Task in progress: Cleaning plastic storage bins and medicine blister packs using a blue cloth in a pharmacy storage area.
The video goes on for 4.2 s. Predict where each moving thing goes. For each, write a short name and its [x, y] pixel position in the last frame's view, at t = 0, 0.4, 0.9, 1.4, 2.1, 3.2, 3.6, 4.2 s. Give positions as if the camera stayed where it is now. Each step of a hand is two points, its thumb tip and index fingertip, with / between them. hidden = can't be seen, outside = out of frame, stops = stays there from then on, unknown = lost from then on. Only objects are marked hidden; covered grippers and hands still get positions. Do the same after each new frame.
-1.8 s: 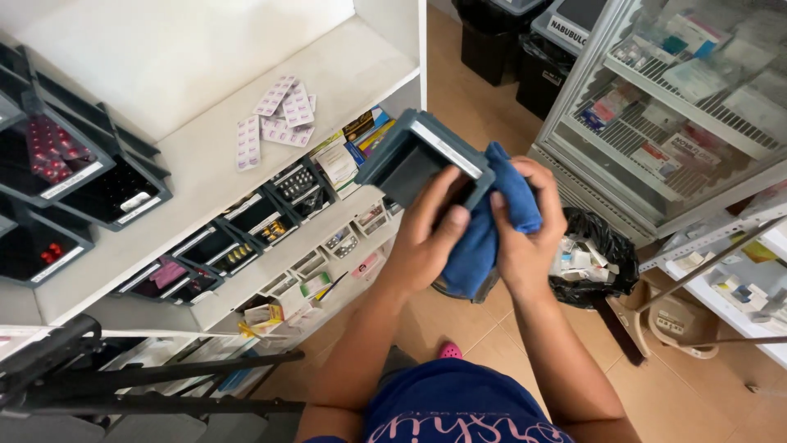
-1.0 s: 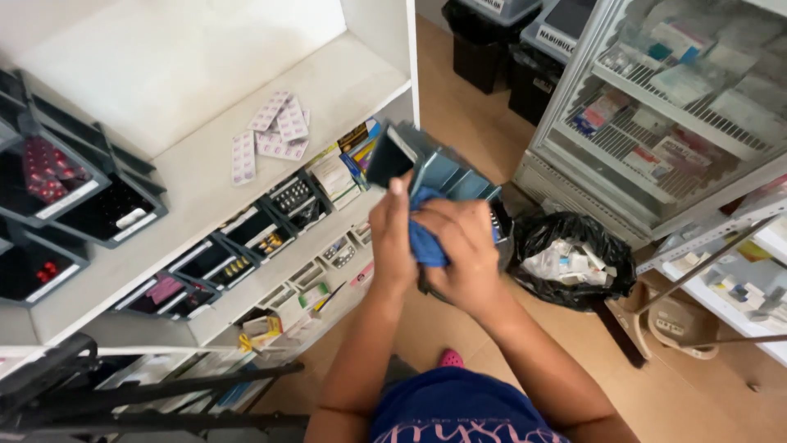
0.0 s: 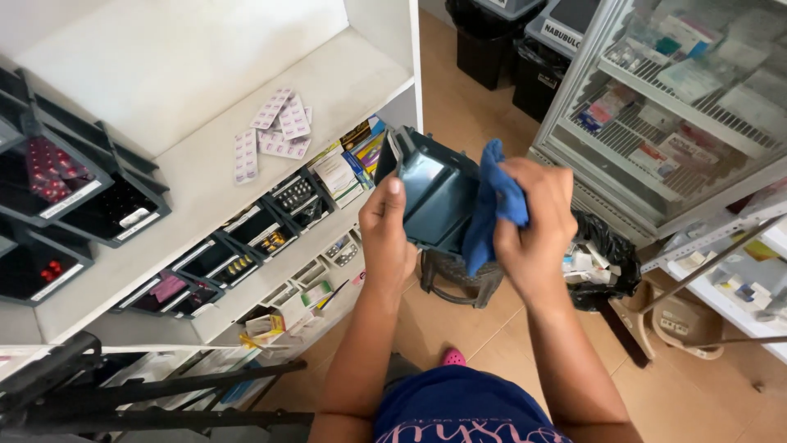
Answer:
dark gray-green plastic storage bin: [428, 191] [435, 173] [438, 178] [429, 155] [427, 173] [423, 164] [440, 179] [409, 168]
blue cloth: [493, 203] [466, 208] [461, 240] [471, 208] [489, 203] [448, 223] [504, 213] [474, 224]
left hand: [396, 186]/[402, 167] [416, 188]/[420, 168] [390, 163]/[408, 155] [408, 185]/[438, 176] [404, 176]/[409, 158] [398, 176]/[401, 162] [388, 179]/[423, 163] [365, 198]/[375, 167]
right hand: [505, 186]/[497, 165] [461, 205]/[461, 178] [462, 241]/[444, 222] [470, 196]/[454, 183] [499, 184]/[503, 168] [440, 241]/[433, 210] [499, 207]/[521, 186] [451, 272]/[430, 236]

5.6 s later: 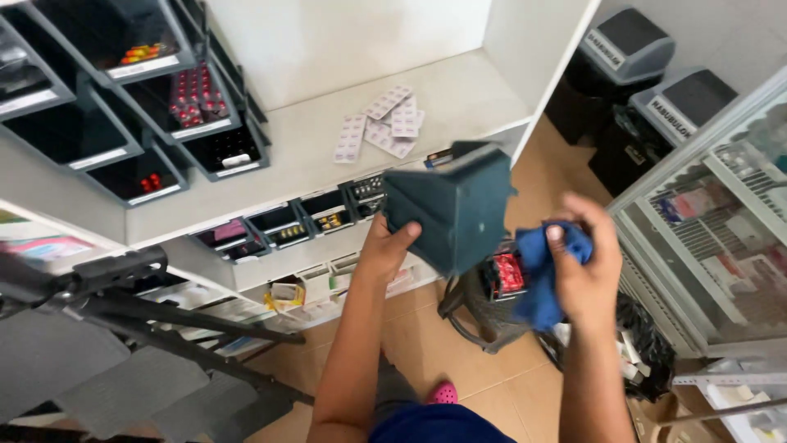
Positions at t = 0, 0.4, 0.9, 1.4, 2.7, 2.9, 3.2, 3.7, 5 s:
dark gray-green plastic storage bin: [448, 207] [395, 193] [301, 117] [286, 123] [300, 121] stops
blue cloth: [545, 268] [481, 245] [402, 171] [358, 169] [379, 141] [398, 136] [481, 230] [609, 285] [564, 318]
silver blister pack with purple print: [349, 139] [349, 139] [349, 139] [349, 139] [363, 106] [380, 93] [438, 201] [511, 215] [567, 272]
left hand: [420, 228]/[415, 213] [349, 217]/[343, 164] [304, 165]/[250, 129] [291, 180]/[242, 147] [295, 164]/[241, 135] [291, 172]/[255, 153] [375, 174]/[405, 151] [484, 228]/[495, 204] [540, 288]/[535, 268]
right hand: [546, 231]/[564, 199] [442, 235]/[450, 178] [346, 167]/[334, 144] [342, 175]/[347, 110] [369, 110]/[377, 104] [394, 92]/[398, 92] [467, 191]/[467, 188] [630, 284]/[660, 285] [549, 294]/[553, 287]

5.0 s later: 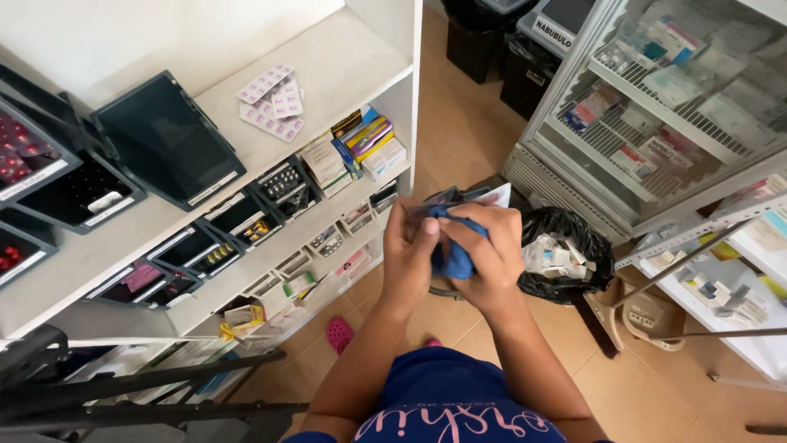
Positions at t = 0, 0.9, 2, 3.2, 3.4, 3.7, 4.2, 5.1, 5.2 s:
blue cloth: [453, 244] [470, 239] [427, 244] [450, 236] [447, 234] [415, 241] [413, 234] [443, 235] [445, 230]
silver blister pack with purple print: [473, 204] [449, 217] [430, 191] [430, 201] [427, 180] [417, 181] [423, 174] [417, 187] [425, 189]
left hand: [437, 225]/[432, 209] [397, 238]/[442, 215] [380, 212]/[409, 174] [398, 199]/[414, 166] [387, 200]/[400, 158] [373, 199]/[384, 154] [376, 192]/[393, 157] [392, 190]/[422, 180] [398, 192]/[425, 179]
right hand: [436, 227]/[435, 219] [458, 222]/[464, 210] [410, 235]/[404, 224] [443, 235]/[428, 212] [437, 217]/[439, 188] [401, 231]/[393, 214] [400, 222]/[394, 204] [432, 216]/[424, 204] [436, 208]/[432, 193]

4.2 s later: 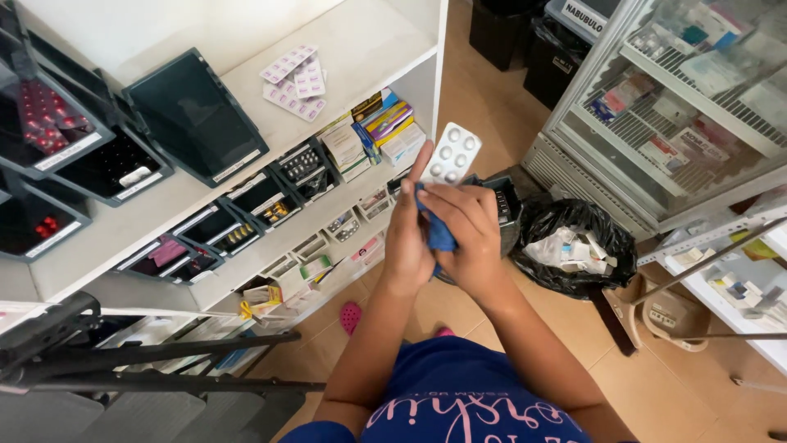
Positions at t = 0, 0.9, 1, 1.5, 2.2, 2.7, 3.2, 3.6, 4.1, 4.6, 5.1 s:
blue cloth: [435, 225] [465, 228] [468, 222] [483, 227] [495, 221] [497, 216] [463, 213] [461, 209] [489, 199] [492, 202] [438, 208]
silver blister pack with purple print: [448, 164] [442, 177] [450, 179] [443, 182] [455, 191] [448, 182] [470, 182] [471, 178] [458, 206] [452, 206] [433, 179]
left hand: [398, 181]/[416, 147] [415, 179]/[446, 171] [421, 182]/[448, 170] [409, 187]/[433, 167] [432, 200]/[447, 179] [425, 189]/[436, 164] [453, 211]/[467, 194] [449, 202]/[455, 173] [453, 213]/[449, 178] [448, 201]/[442, 171] [403, 179]/[424, 151]
right hand: [422, 212]/[417, 194] [455, 208]/[448, 195] [459, 199]/[457, 184] [479, 202]/[479, 187] [489, 202]/[490, 185] [489, 198]/[490, 179] [449, 200]/[447, 182] [454, 196]/[455, 173] [483, 180]/[485, 161] [487, 181]/[486, 165] [432, 207]/[427, 179]

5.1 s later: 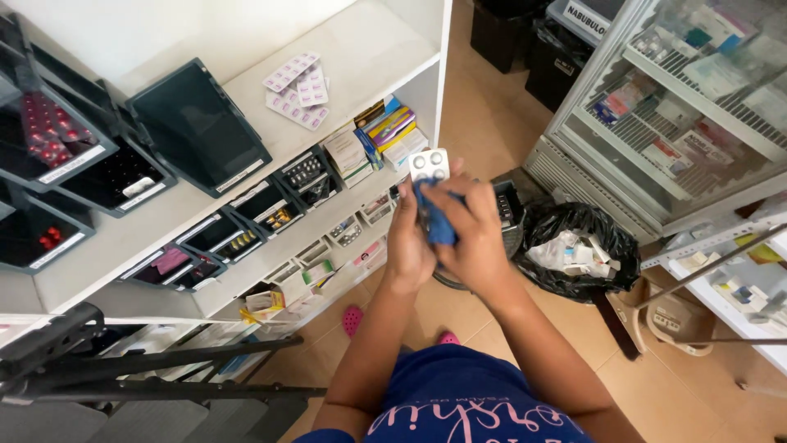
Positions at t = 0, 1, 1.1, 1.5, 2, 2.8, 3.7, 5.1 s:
blue cloth: [435, 214] [441, 234] [453, 212] [430, 257] [424, 204] [322, 219] [244, 185] [287, 163]
silver blister pack with purple print: [429, 185] [434, 180] [439, 185] [434, 192] [380, 188] [302, 182] [229, 141] [214, 132]
left hand: [399, 185]/[420, 156] [403, 184]/[425, 142] [426, 200]/[436, 166] [410, 189]/[426, 149] [412, 193]/[430, 184] [259, 178]/[262, 155] [199, 145]/[167, 129] [200, 133]/[197, 114]
right hand: [429, 213]/[423, 186] [429, 213]/[433, 194] [444, 183]/[452, 162] [427, 252]/[416, 221] [415, 195]/[414, 166] [321, 211]/[294, 197] [219, 170]/[206, 157] [262, 163]/[237, 119]

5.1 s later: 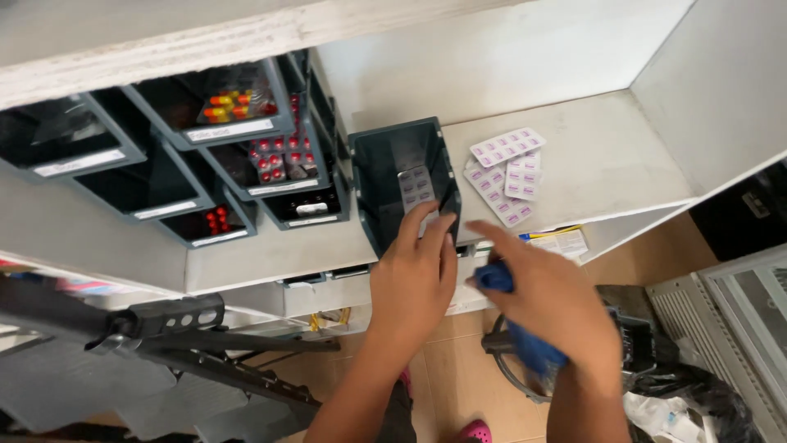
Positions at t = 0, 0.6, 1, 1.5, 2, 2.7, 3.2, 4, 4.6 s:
blue cloth: [519, 314] [586, 274] [636, 290] [733, 430] outside outside outside outside outside
silver blister pack with purple print: [523, 174] [531, 172] [567, 187] [664, 303] [700, 426] outside [742, 442] [727, 432] [691, 427]
left hand: [442, 241]/[449, 218] [539, 205]/[545, 182] [574, 213]/[577, 194] [674, 349]/[699, 314] outside outside outside outside outside
right hand: [487, 297]/[475, 227] [558, 230]/[556, 192] [627, 249]/[638, 222] [705, 404]/[740, 385] outside outside outside outside outside

